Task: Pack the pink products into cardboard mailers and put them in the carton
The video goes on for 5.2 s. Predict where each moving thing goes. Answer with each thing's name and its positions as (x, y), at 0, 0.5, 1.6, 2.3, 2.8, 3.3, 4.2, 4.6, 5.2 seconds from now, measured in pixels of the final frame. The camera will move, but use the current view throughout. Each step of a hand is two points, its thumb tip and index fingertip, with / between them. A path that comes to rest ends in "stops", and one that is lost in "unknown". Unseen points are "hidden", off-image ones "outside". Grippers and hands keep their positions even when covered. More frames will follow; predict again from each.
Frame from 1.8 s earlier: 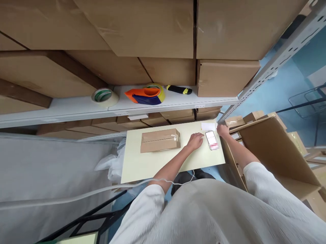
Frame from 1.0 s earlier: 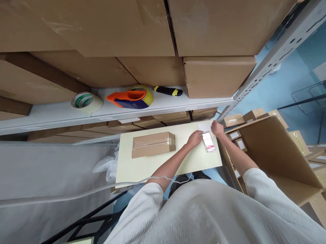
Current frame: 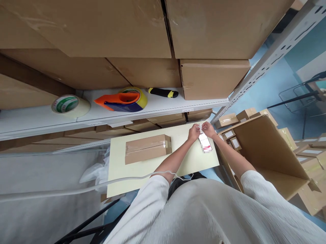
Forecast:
small taped cardboard mailer: (148, 148) (148, 148) (148, 148) (148, 148) (148, 148) (148, 148) (152, 151) (155, 155) (185, 163)
white adhesive shipping label: (201, 127) (200, 127) (189, 131) (149, 147) (147, 150) (147, 150) (152, 149) (154, 152) (186, 161)
left hand: (199, 131)/(200, 126) (192, 130)/(194, 129) (181, 132)/(183, 128) (137, 152)/(135, 145) (134, 154)/(131, 147) (134, 155)/(136, 147) (143, 169)/(143, 145) (143, 169)/(149, 144) (173, 179)/(181, 159)
right hand: (203, 128)/(202, 127) (211, 129)/(207, 129) (194, 136)/(195, 132) (154, 147)/(160, 143) (155, 150)/(157, 145) (157, 149)/(155, 147) (155, 162)/(158, 140) (161, 165)/(162, 146) (191, 176)/(195, 158)

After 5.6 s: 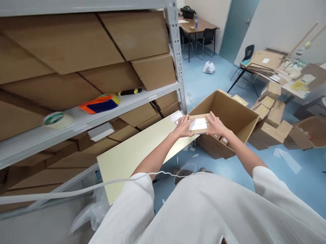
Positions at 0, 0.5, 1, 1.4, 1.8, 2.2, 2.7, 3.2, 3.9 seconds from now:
small taped cardboard mailer: (199, 125) (221, 118) (220, 119) (220, 124) (215, 129) (212, 133) (212, 136) (212, 134) (217, 127)
white adhesive shipping label: (199, 124) (222, 116) (220, 118) (220, 124) (216, 129) (212, 133) (212, 136) (213, 134) (217, 127)
left hand: (192, 136)/(195, 120) (212, 124)/(219, 113) (212, 122)/(218, 113) (207, 124)/(211, 121) (206, 130)/(208, 127) (204, 134)/(208, 132) (205, 137)/(208, 137) (206, 135)/(208, 135) (212, 124)/(215, 122)
right hand: (206, 135)/(205, 115) (224, 129)/(227, 111) (221, 129)/(227, 118) (221, 134)/(226, 125) (216, 137)/(220, 130) (213, 140)/(216, 134) (214, 144)/(217, 137) (214, 140)/(216, 137) (228, 135)/(230, 131)

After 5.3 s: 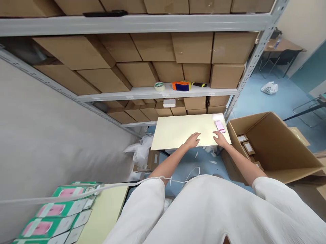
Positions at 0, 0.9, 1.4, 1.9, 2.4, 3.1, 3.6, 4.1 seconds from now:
left hand: (198, 139)/(201, 134) (148, 160)/(145, 154) (116, 216)/(108, 210) (96, 236)/(88, 228) outside outside outside outside
right hand: (214, 136)/(211, 133) (157, 145)/(152, 146) (125, 188)/(119, 191) (107, 202)/(101, 205) (50, 241)/outside outside outside outside

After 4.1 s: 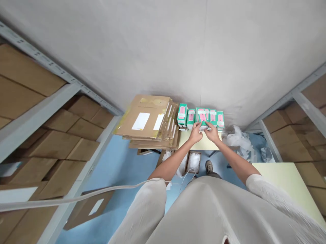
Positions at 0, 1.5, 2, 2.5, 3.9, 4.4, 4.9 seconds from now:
green product box with pink picture: (202, 119) (294, 195) (292, 193) (299, 192) (296, 184) (298, 186) (298, 186)
left hand: (201, 134)/(204, 122) (283, 201)/(291, 196) (285, 199)/(291, 191) (302, 186)/(303, 185) (296, 183)/(298, 181) (296, 181)/(302, 180) (299, 181)/(302, 181)
right hand: (204, 129)/(204, 122) (286, 204)/(291, 199) (286, 201)/(289, 199) (318, 202)/(310, 197) (303, 190)/(307, 189) (298, 189)/(312, 190) (299, 189)/(311, 191)

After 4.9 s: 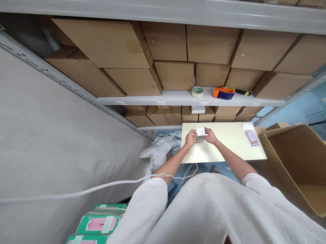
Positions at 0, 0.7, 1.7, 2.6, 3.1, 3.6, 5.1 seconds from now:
green product box with pink picture: (200, 135) (199, 135) (199, 134) (197, 135) (198, 135) (195, 133) (192, 124)
pink cylindrical product: hidden hidden (200, 134) (198, 133) (199, 133) (198, 127) (207, 128)
left hand: (197, 135)/(197, 131) (197, 137)/(197, 131) (199, 137)/(198, 128) (197, 138)/(199, 128) (198, 138)/(199, 130) (195, 136)/(195, 126) (200, 134)/(200, 125)
right hand: (202, 136)/(203, 128) (202, 137)/(201, 133) (205, 131)/(203, 128) (200, 135)/(200, 131) (199, 133)/(201, 131) (199, 127)/(202, 122) (210, 123)/(214, 117)

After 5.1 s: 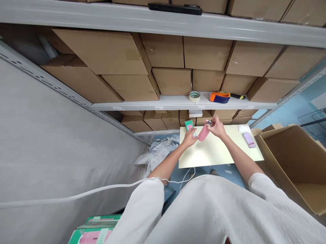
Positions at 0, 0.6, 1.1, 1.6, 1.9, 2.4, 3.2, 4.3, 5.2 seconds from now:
left hand: (199, 137)/(198, 129) (207, 138)/(205, 133) (207, 138)/(204, 133) (207, 138)/(204, 131) (207, 140)/(205, 131) (207, 140)/(205, 132) (203, 130)/(202, 130) unknown
right hand: (208, 126)/(211, 120) (207, 125)/(209, 123) (204, 128)/(207, 121) (202, 130)/(206, 128) (204, 130)/(206, 130) (204, 129)/(207, 128) (204, 129)/(205, 128) (200, 131)/(202, 124) (201, 135)/(203, 129)

